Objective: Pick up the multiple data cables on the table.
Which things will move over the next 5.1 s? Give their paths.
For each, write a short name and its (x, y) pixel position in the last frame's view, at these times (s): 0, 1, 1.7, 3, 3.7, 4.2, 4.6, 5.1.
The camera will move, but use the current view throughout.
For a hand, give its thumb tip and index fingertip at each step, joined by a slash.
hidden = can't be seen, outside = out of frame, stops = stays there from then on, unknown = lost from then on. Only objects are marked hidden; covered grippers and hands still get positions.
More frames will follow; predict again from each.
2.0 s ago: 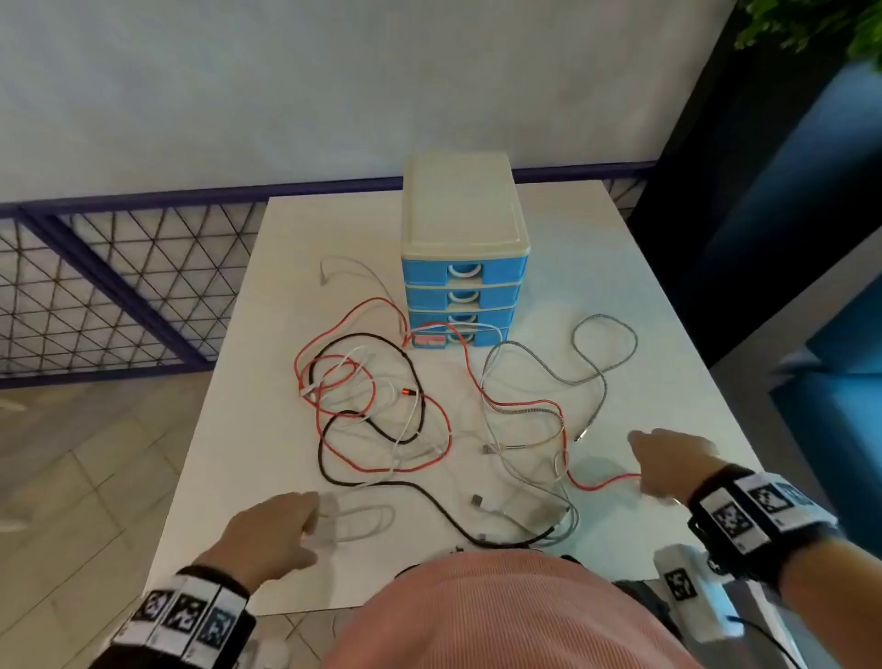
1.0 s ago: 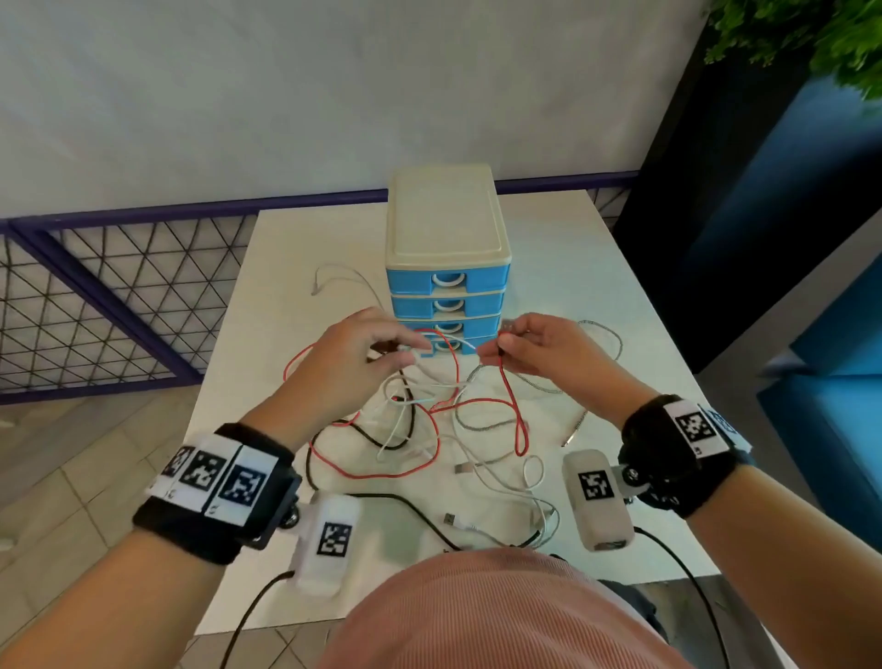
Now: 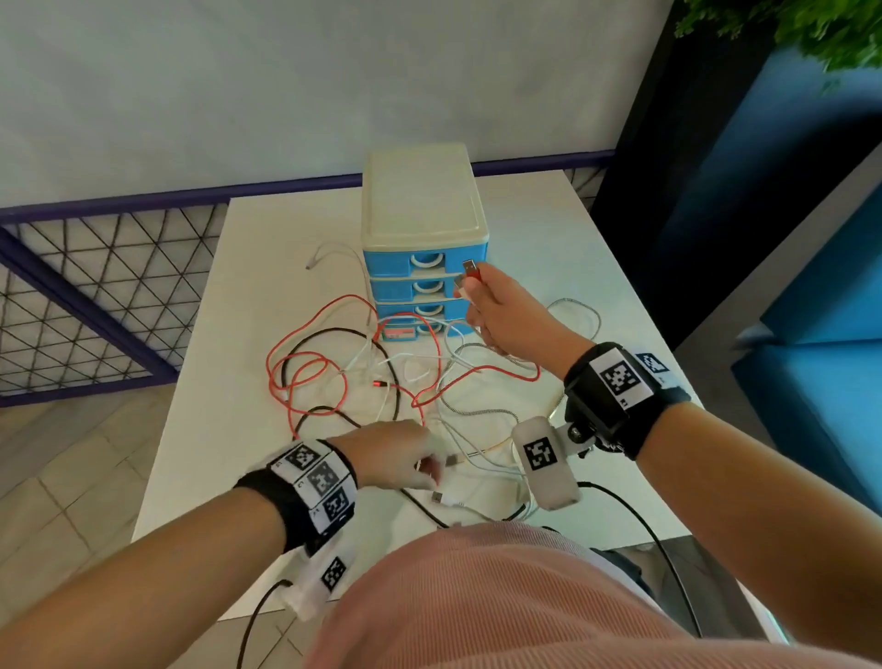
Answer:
bunch of red, white and black data cables: (434, 379) (421, 336) (414, 338) (414, 342) (421, 329) (391, 340) (392, 340) (401, 347)
left hand: (437, 483)/(438, 482) (395, 244)/(408, 233) (370, 430)/(363, 423) (392, 398)/(388, 389) (435, 324)/(438, 326) (370, 396)/(368, 399) (377, 418)/(367, 379) (355, 374)/(360, 368)
right hand: (467, 279)/(463, 297) (414, 247)/(405, 273) (465, 180)/(451, 198) (498, 138)/(476, 166) (472, 125)/(456, 151) (543, 57)/(515, 88) (515, 97)/(491, 124) (522, 108)/(497, 130)

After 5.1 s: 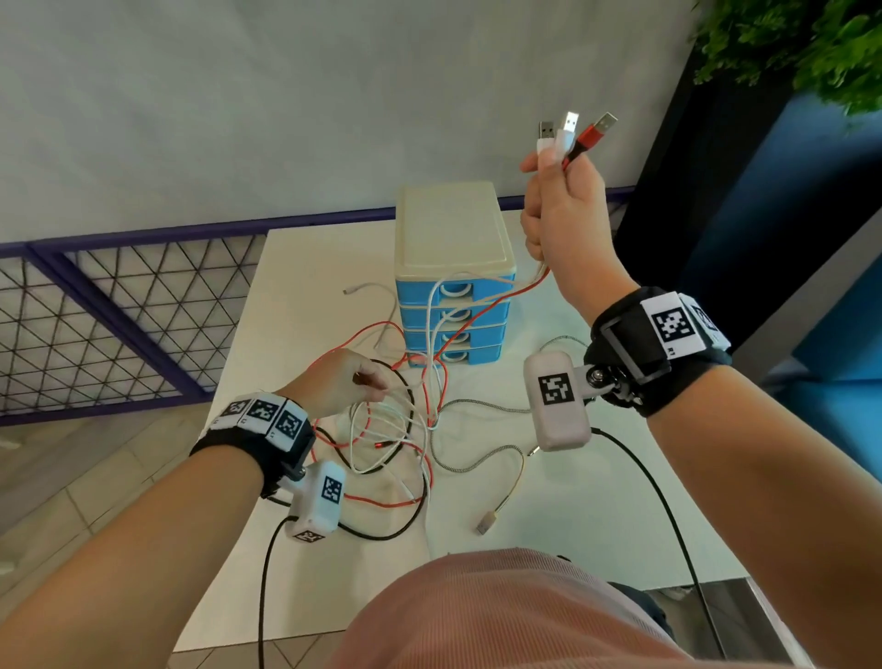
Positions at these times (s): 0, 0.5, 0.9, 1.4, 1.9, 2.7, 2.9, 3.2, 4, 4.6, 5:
bunch of red, white and black data cables: (431, 372) (429, 376) (432, 368) (435, 365) (439, 370) (447, 359) (453, 351) (461, 347) (470, 379) (470, 370) (452, 357)
left hand: (383, 398)/(389, 392) (401, 344)/(400, 352) (351, 338)/(353, 340) (335, 342)/(341, 347) (444, 480)/(427, 492) (444, 298)/(442, 302) (454, 270)/(455, 274) (472, 287)/(455, 306) (478, 508)/(501, 517) (465, 308)/(474, 301) (468, 276)/(426, 255)
right hand: (552, 153)/(529, 173) (455, 236)/(464, 252) (517, 200)/(514, 215) (549, 196)/(541, 208) (511, 207)/(501, 223) (500, 217)/(491, 237) (468, 228)/(439, 242) (469, 236)/(455, 259) (501, 249)/(495, 256) (492, 231)/(476, 250) (450, 231)/(425, 249)

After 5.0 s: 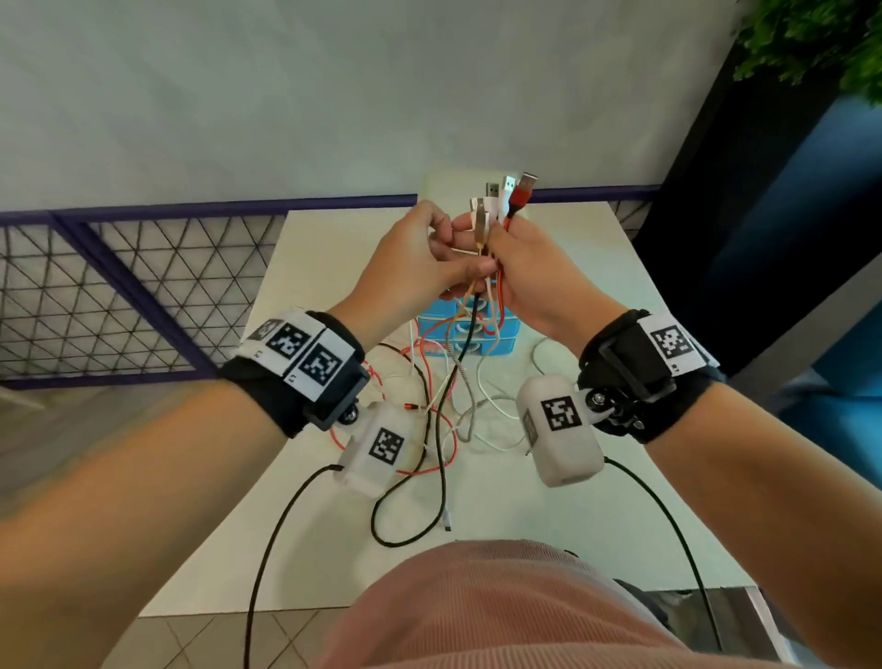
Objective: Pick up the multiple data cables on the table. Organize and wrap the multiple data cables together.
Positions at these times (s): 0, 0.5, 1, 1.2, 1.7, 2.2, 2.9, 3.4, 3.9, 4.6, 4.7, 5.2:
bunch of red, white and black data cables: (469, 345) (476, 351) (473, 359) (471, 356) (470, 351) (463, 353) (480, 320) (489, 302) (472, 331) (448, 309) (434, 299) (485, 348)
left hand: (490, 264)/(449, 240) (497, 265)/(454, 281) (453, 479)/(461, 478) (437, 416)/(449, 417) (463, 272)/(442, 254) (448, 283)/(434, 277) (513, 334)/(506, 320) (501, 315)/(498, 340) (413, 379)/(395, 387) (296, 283)/(309, 274) (284, 225)/(296, 205) (423, 236)/(439, 245)
right hand: (475, 217)/(448, 234) (489, 227)/(473, 243) (521, 219)/(503, 238) (516, 218)/(498, 237) (466, 255)/(467, 276) (455, 251)/(445, 267) (476, 243)/(452, 243) (477, 246)/(452, 259) (551, 214)/(547, 225) (542, 218)/(539, 241) (524, 229)/(521, 253) (493, 267)/(476, 285)

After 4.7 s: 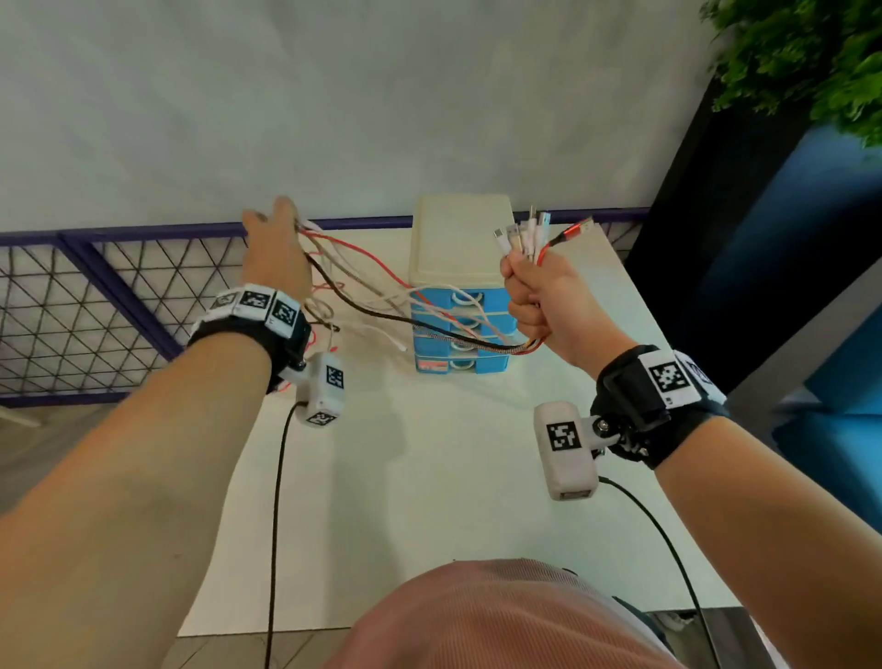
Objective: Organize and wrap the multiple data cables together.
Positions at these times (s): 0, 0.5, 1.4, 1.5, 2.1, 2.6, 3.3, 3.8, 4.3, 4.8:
bunch of red, white and black data cables: (427, 317) (476, 365) (476, 354) (478, 355) (499, 286) (493, 290) (520, 316) (508, 347) (503, 345) (487, 342)
left hand: (284, 247)/(295, 227) (417, 257)/(433, 266) (471, 226)/(495, 235) (470, 229)/(489, 233) (514, 306)/(515, 311) (497, 311)/(491, 343) (472, 336)/(450, 374) (457, 317)/(451, 334) (445, 299)/(442, 312) (454, 302)/(448, 303)
right hand: (512, 251)/(510, 274) (484, 287)/(467, 304) (447, 285)/(453, 304) (450, 281)/(458, 298) (503, 223)/(487, 242) (503, 217)/(487, 252) (546, 197)/(531, 228) (490, 251)/(508, 269) (492, 250)/(483, 272) (462, 293)/(437, 313)

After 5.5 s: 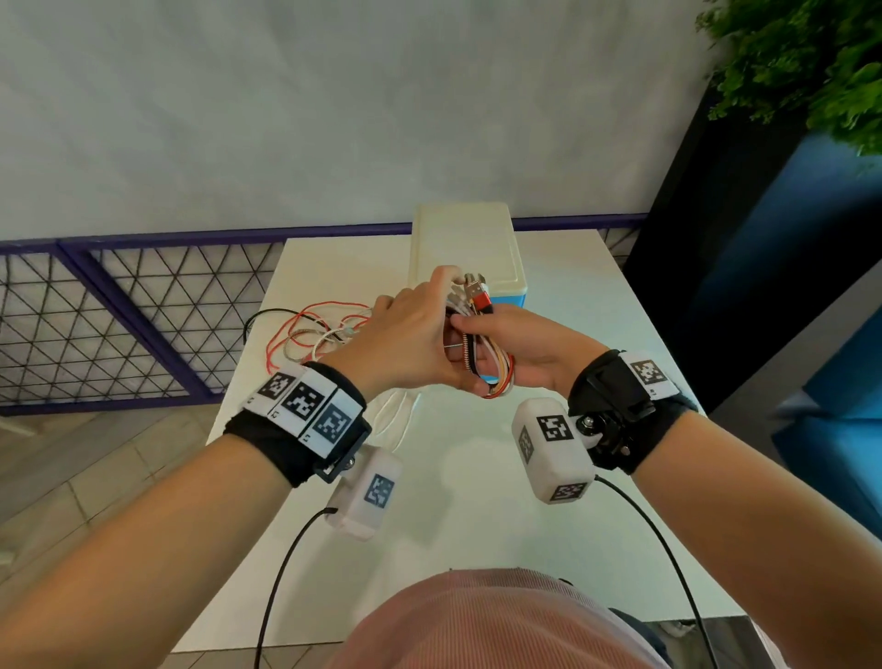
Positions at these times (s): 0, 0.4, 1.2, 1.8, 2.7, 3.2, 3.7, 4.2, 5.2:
bunch of red, white and black data cables: (485, 352) (485, 359) (501, 262) (506, 307) (505, 307) (501, 311) (498, 313) (503, 327) (537, 313)
left hand: (493, 393)/(466, 280) (467, 308)/(440, 325) (376, 374)/(375, 383) (432, 290)/(425, 266) (473, 312)/(463, 340) (471, 335)/(473, 316) (510, 358)/(488, 402) (503, 361)/(467, 396) (464, 376)/(451, 415)
right hand: (448, 322)/(435, 324) (447, 328)/(439, 344) (521, 259)/(514, 266) (484, 279)/(478, 290) (499, 247)/(485, 290) (453, 292)/(475, 305) (492, 242)/(484, 274) (505, 239)/(502, 272) (568, 231)/(562, 259)

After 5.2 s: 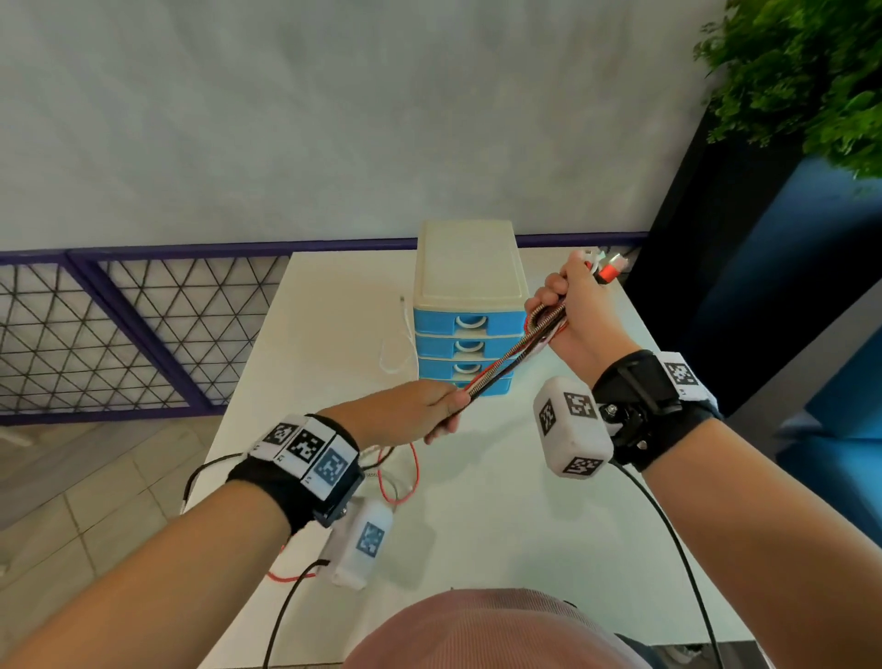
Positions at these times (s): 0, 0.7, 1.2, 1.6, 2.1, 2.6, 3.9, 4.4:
bunch of red, white and black data cables: (542, 328) (520, 326) (541, 327) (511, 350) (493, 367) (491, 369) (525, 338) (527, 333)
left hand: (469, 390)/(455, 429) (510, 342)/(493, 392) (474, 363)/(459, 383) (473, 341)/(465, 345) (470, 361)/(457, 333) (468, 374)/(448, 338) (413, 330)/(414, 383) (395, 419)/(387, 427)
right hand: (572, 249)/(566, 276) (529, 250)/(529, 278) (535, 263)/(538, 279) (481, 302)/(470, 328) (456, 334)/(431, 361) (455, 385)/(442, 385) (505, 309)/(500, 319) (505, 302)/(497, 313)

